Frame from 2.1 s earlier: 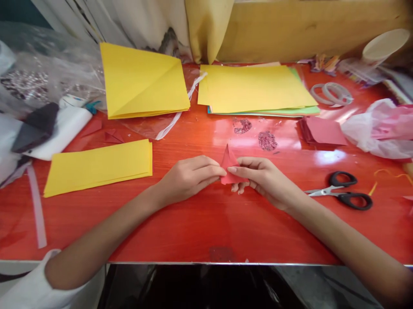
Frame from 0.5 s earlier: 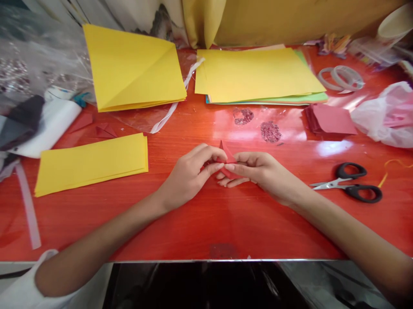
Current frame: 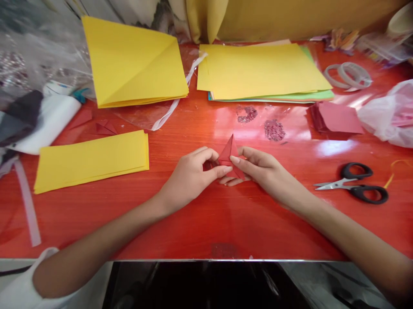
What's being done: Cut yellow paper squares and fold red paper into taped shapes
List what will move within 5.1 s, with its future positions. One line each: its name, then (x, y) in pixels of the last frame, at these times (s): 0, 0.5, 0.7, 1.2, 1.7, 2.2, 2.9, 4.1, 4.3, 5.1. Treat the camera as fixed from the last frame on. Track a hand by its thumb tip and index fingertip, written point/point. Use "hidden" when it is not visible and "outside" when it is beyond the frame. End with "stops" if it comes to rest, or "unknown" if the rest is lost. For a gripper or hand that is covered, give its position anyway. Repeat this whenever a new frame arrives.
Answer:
left hand: (231, 168)/(219, 172) (229, 167)/(221, 173) (231, 166)/(220, 174) (233, 164)/(219, 176) (231, 171)/(224, 180) (234, 172)/(225, 184) (231, 169)/(220, 180) (230, 170)/(223, 187) (225, 163)/(221, 179) (223, 167)/(223, 159)
right hand: (229, 157)/(230, 165) (229, 157)/(232, 167) (228, 159)/(233, 169) (229, 158)/(228, 173) (231, 154)/(231, 174) (230, 156)/(232, 175) (231, 160)/(232, 178) (228, 166)/(235, 182) (232, 159)/(232, 174) (228, 168)/(236, 169)

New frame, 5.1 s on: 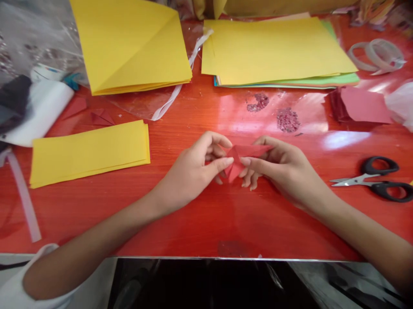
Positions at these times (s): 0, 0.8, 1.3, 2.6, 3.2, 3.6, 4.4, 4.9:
small folded red paper piece: (240, 159) (236, 163) (226, 167) (229, 173) (237, 170) (238, 174) (236, 170) (244, 152)
left hand: (232, 161)/(232, 152) (234, 152)/(230, 144) (232, 158)/(235, 149) (237, 165)/(237, 162) (238, 160)/(237, 159) (240, 166)/(238, 158) (238, 163)/(232, 164) (237, 168)/(236, 164)
right hand: (238, 162)/(247, 163) (239, 165)/(245, 171) (235, 167)/(237, 175) (236, 169)/(237, 182) (239, 160)/(239, 164) (240, 164)/(241, 163) (237, 168)/(233, 157) (254, 151)/(246, 136)

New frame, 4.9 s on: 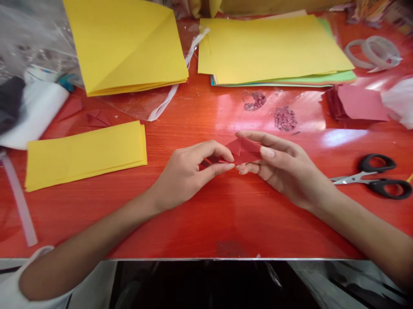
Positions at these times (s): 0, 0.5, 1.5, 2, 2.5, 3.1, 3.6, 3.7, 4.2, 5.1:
small folded red paper piece: (241, 152) (231, 149) (231, 144) (231, 149) (231, 149) (233, 151) (229, 149) (229, 149) (228, 149) (231, 151)
left hand: (234, 168)/(233, 164) (233, 158)/(228, 161) (230, 149)/(228, 161) (232, 155)/(231, 167) (236, 157)/(234, 170) (230, 151)/(230, 165) (232, 154)/(230, 169) (233, 154)/(232, 170) (231, 156)/(229, 173) (231, 156)/(229, 169)
right hand: (251, 151)/(243, 136) (243, 155)/(237, 146) (239, 158)/(239, 164) (235, 161)/(242, 170) (238, 158)/(242, 170) (231, 166)/(240, 176) (236, 156)/(239, 163) (237, 157)/(239, 161) (232, 163)/(238, 175) (233, 159)/(238, 169)

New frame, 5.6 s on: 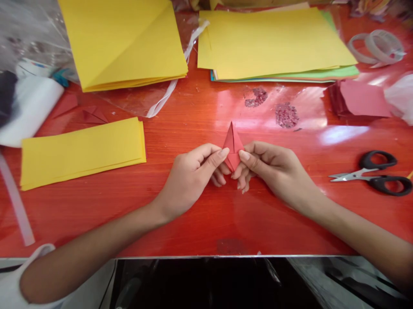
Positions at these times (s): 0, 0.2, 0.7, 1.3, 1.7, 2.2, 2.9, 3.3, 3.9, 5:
left hand: (231, 150)/(229, 168) (230, 150)/(227, 165) (228, 150)/(227, 167) (228, 149)/(226, 164) (228, 150)/(225, 160) (234, 158)/(225, 169) (229, 156)/(231, 167) (228, 155)/(230, 166) (230, 154)/(229, 164) (228, 158)/(230, 169)
right hand: (240, 152)/(240, 168) (238, 152)/(239, 164) (239, 150)/(238, 155) (237, 163)/(238, 159) (242, 156)/(245, 159) (238, 159)/(240, 163) (237, 159)/(243, 154) (236, 162)/(246, 146) (236, 162)/(237, 162) (239, 163)/(234, 168)

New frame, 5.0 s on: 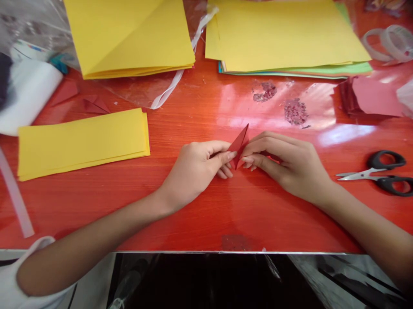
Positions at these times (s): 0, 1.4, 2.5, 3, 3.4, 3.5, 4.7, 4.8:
left hand: (236, 153)/(238, 164) (238, 153)/(240, 163) (228, 153)/(234, 147) (228, 152)/(232, 154) (230, 154)/(232, 153) (230, 156)/(232, 154) (235, 153)/(230, 157) (235, 152)/(230, 157)
right hand: (248, 158)/(242, 164) (246, 159)/(247, 157) (241, 160)/(241, 160) (244, 157)/(239, 163) (247, 155)/(242, 162) (247, 155)/(242, 161) (248, 153)/(247, 158) (249, 152)/(245, 157)

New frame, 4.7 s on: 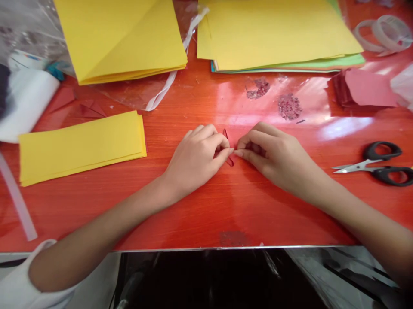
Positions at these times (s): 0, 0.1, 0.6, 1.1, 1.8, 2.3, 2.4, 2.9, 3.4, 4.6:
left hand: (230, 151)/(225, 155) (230, 150)/(225, 155) (230, 150)/(224, 152) (230, 149)/(225, 148) (214, 165)/(237, 163) (208, 153)/(233, 152) (219, 151)/(231, 136) (223, 161)/(235, 150) (221, 157)/(231, 154) (225, 154)/(224, 124)
right hand: (242, 150)/(241, 155) (243, 149)/(240, 155) (240, 150)/(242, 153) (240, 151)/(242, 152) (242, 148)/(246, 145) (243, 145)/(244, 145) (246, 141)/(243, 143) (240, 148)/(240, 144) (251, 146)/(249, 146) (235, 153)/(239, 133)

